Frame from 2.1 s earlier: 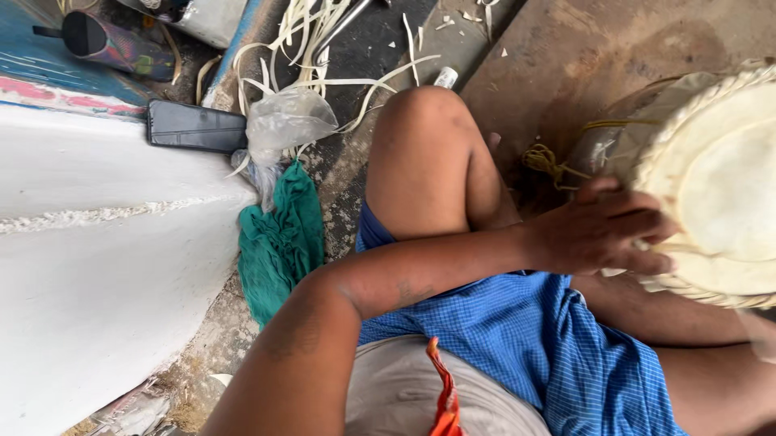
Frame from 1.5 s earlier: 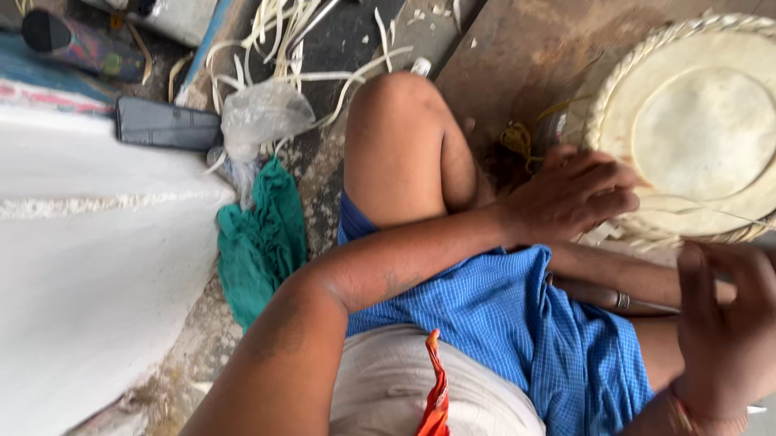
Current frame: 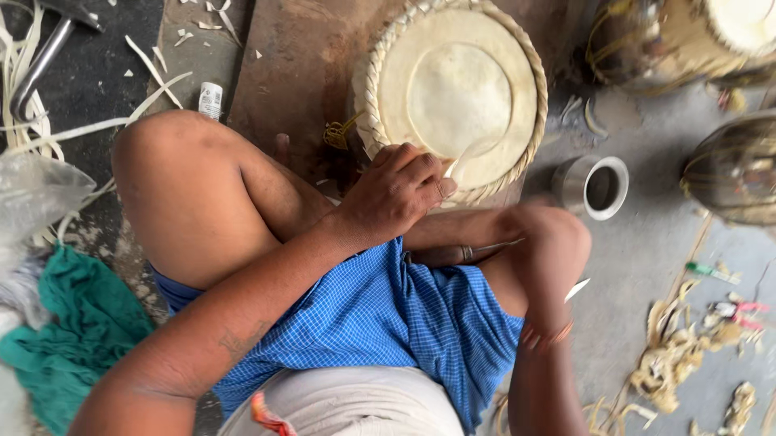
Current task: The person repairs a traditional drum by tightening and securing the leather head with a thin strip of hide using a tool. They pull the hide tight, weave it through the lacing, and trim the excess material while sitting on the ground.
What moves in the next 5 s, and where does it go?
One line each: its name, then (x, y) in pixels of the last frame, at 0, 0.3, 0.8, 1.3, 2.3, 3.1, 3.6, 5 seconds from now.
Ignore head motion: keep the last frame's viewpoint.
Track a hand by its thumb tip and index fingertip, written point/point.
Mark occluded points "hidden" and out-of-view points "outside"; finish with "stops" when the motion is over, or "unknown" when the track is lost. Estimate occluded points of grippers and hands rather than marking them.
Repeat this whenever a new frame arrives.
metal drum with cream hide head and braided rim: (449, 107) (452, 112) (450, 104) (443, 99) (459, 122) (473, 113) (493, 127) (485, 136)
awl with dark wooden handle: (458, 254) (475, 260) (612, 198) (570, 173) (555, 253) (504, 270) (474, 279) (472, 288)
thin cream strip of hide: (467, 157) (467, 157) (467, 157) (467, 157) (467, 157) (467, 157) (467, 157) (460, 215)
left hand: (439, 193)/(449, 183) (443, 206)/(461, 191) (439, 207)/(459, 191) (434, 201)/(452, 190) (446, 228)/(445, 212) (453, 221)/(456, 203) (469, 198)/(470, 179) (464, 200)/(473, 193)
right hand: (501, 226)/(501, 209) (451, 279)/(447, 252) (592, 218)/(681, 144) (595, 187)/(664, 152) (566, 300)/(530, 248) (495, 305)/(504, 263) (476, 297)/(474, 256) (462, 236)/(465, 233)

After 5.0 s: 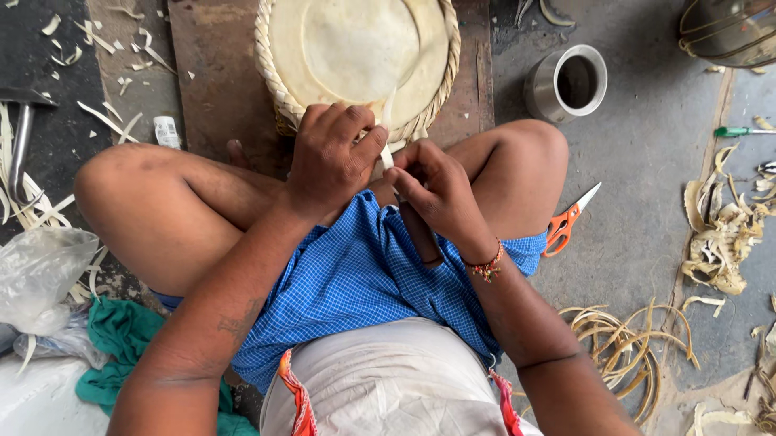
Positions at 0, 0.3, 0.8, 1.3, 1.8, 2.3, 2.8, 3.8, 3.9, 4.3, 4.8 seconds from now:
metal drum with cream hide head and braided rim: (358, 58) (366, 41) (366, 41) (375, 34) (369, 35) (375, 39) (376, 34) (376, 35) (374, 33) (376, 20) (357, 86)
awl with dark wooden handle: (412, 220) (415, 224) (417, 215) (414, 197) (411, 194) (413, 194) (410, 194) (406, 195) (403, 195) (401, 192) (402, 250)
thin cream strip of hide: (387, 153) (394, 155) (388, 135) (375, 106) (375, 100) (376, 101) (375, 101) (380, 97) (378, 96) (376, 110) (336, 117)
left hand: (378, 135)/(383, 125) (388, 167)/(382, 163) (399, 153)/(383, 162) (374, 120)/(357, 127) (377, 119)/(364, 127) (372, 120)/(361, 127) (376, 118)/(364, 125) (373, 117)/(364, 117) (373, 117)/(365, 117) (380, 125)/(371, 124) (338, 149)/(325, 145)
right hand: (390, 172)/(396, 169) (416, 185)/(400, 159) (413, 176)/(412, 133) (397, 209)/(398, 174) (396, 210)/(395, 175) (397, 210)/(397, 175) (398, 210)/(397, 175) (392, 207)/(397, 173) (389, 206)/(397, 171) (384, 194)/(378, 171) (414, 262)/(403, 250)

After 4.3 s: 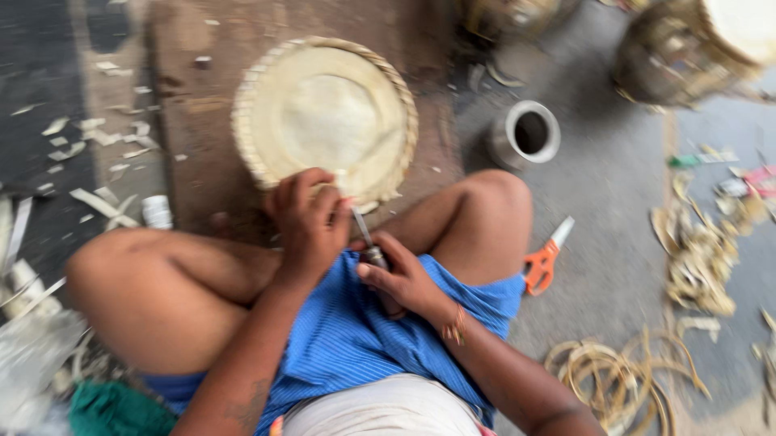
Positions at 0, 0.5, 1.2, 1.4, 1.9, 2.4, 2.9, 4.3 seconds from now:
metal drum with cream hide head and braided rim: (325, 125) (314, 176) (309, 181) (305, 170) (317, 145) (326, 145) (329, 157) (322, 150)
awl with dark wooden handle: (375, 257) (383, 312) (364, 290) (364, 290) (364, 290) (364, 290) (364, 290) (519, 92)
thin cream strip of hide: (339, 191) (306, 202) (323, 212) (336, 228) (345, 229) (360, 246) (357, 260) (360, 239)
left hand: (345, 204)/(336, 204) (310, 230)/(297, 228) (320, 214)/(314, 211) (325, 212)/(312, 201) (336, 227)/(324, 212) (343, 225)/(333, 204) (345, 206)/(330, 208) (352, 240)/(344, 226)
right hand: (357, 264)/(349, 242) (393, 324)/(382, 314) (327, 220)/(351, 218) (359, 237)/(377, 245) (355, 243)/(357, 255) (374, 260)/(375, 272) (382, 286)/(392, 289) (557, 65)/outside

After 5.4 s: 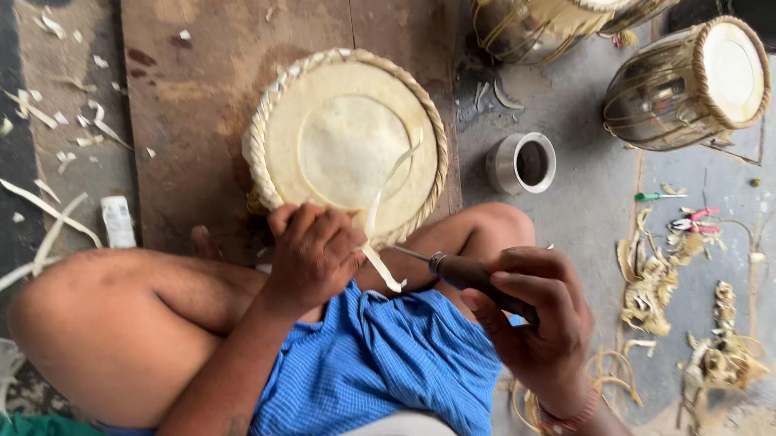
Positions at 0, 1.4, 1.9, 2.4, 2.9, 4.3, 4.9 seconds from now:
metal drum with cream hide head and braided rim: (346, 151) (363, 162) (367, 172) (363, 171) (358, 169) (355, 177) (362, 160)
awl with dark wooden handle: (461, 271) (395, 315) (407, 332) (404, 340) (390, 302) (455, 369) (363, 311)
thin cream strip of hide: (381, 266) (382, 237) (389, 267) (388, 272) (369, 246) (368, 229) (364, 238)
left hand: (363, 256)/(363, 243) (376, 240)/(377, 211) (376, 241)/(382, 228) (404, 301)/(396, 302) (362, 226)/(345, 229) (368, 242)/(358, 235) (340, 249)/(355, 229)
right hand: (464, 298)/(499, 271) (405, 326)/(398, 287) (397, 289)/(385, 287) (406, 315)/(400, 315) (379, 322)/(387, 278) (441, 395)/(437, 349) (364, 261)/(379, 261)

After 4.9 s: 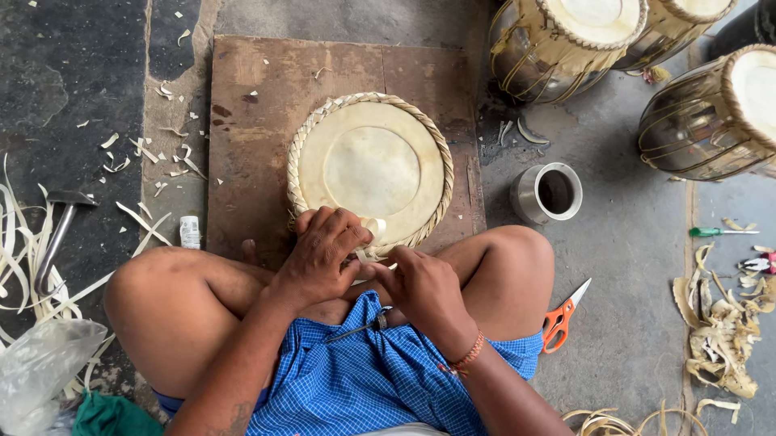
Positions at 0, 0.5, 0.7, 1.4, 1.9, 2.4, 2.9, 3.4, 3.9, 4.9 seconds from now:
metal drum with cream hide head and braided rim: (370, 177) (373, 169) (374, 170) (368, 176) (368, 169) (359, 150) (363, 153) (362, 146) (359, 200) (375, 211)
awl with dark wooden handle: (380, 321) (380, 321) (380, 321) (385, 328) (434, 219) (411, 186) (407, 174) (393, 154) (400, 308) (400, 308)
thin cream strip of hide: (372, 242) (375, 256) (371, 249) (404, 243) (385, 78) (401, 54) (401, 54) (381, 38) (424, 223) (397, 258)
left hand: (356, 258)/(367, 238) (358, 250)/(363, 224) (351, 247)/(362, 227) (374, 214)/(370, 202) (385, 124)/(371, 128) (373, 115)/(366, 123) (373, 103)/(363, 115) (375, 107)/(365, 117) (389, 210)/(380, 205) (386, 266)/(386, 257)
right hand: (377, 267)/(392, 269) (385, 275)/(379, 284) (390, 267)/(379, 277) (410, 327)/(404, 308) (439, 246)/(447, 210) (432, 220)/(434, 185) (421, 207)/(425, 175) (406, 197)/(411, 166) (437, 264)/(424, 251) (399, 276)/(394, 248)

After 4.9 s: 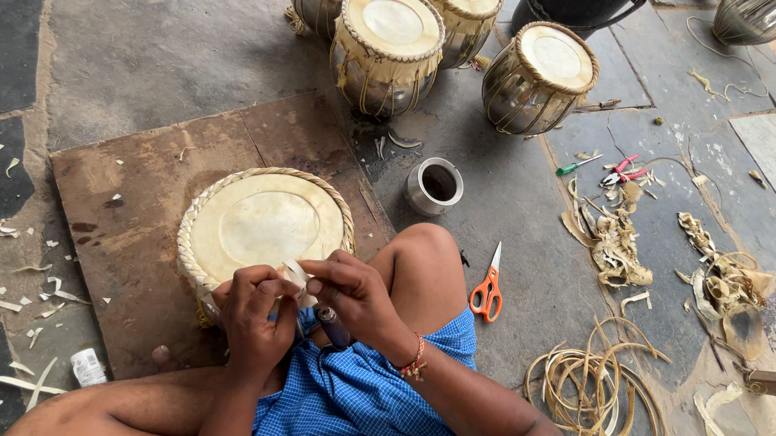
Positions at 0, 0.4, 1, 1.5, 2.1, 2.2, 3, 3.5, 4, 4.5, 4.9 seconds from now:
metal drum with cream hide head and braided rim: (266, 246) (263, 246) (261, 245) (264, 240) (259, 240) (258, 236) (248, 230) (242, 226) (244, 215) (257, 231) (257, 234)
awl with dark wooden handle: (331, 325) (331, 325) (331, 325) (331, 325) (331, 325) (331, 325) (281, 252) (372, 35) (531, 76) (709, 187) (455, 21)
thin cream strip of hide: (295, 275) (286, 278) (321, 283) (327, 301) (313, 292) (315, 290) (251, 156) (249, 172) (257, 203) (258, 233) (259, 234)
left hand: (298, 291)/(294, 282) (305, 291)/(292, 288) (307, 286)/(292, 289) (306, 283)/(288, 292) (310, 280)/(293, 290) (310, 281)/(294, 288) (263, 202)/(247, 188) (253, 222)/(243, 217) (264, 240)/(254, 235) (257, 257)/(250, 250) (256, 253)/(247, 249)
right hand: (312, 293)/(296, 270) (325, 301)/(298, 267) (351, 267)/(331, 251) (323, 281)/(317, 264) (318, 272)/(324, 268) (320, 269)/(326, 265) (298, 308)/(296, 273) (371, 50)/(371, 57) (521, 75)/(520, 82) (689, 182)/(684, 181) (450, 33)/(446, 34)

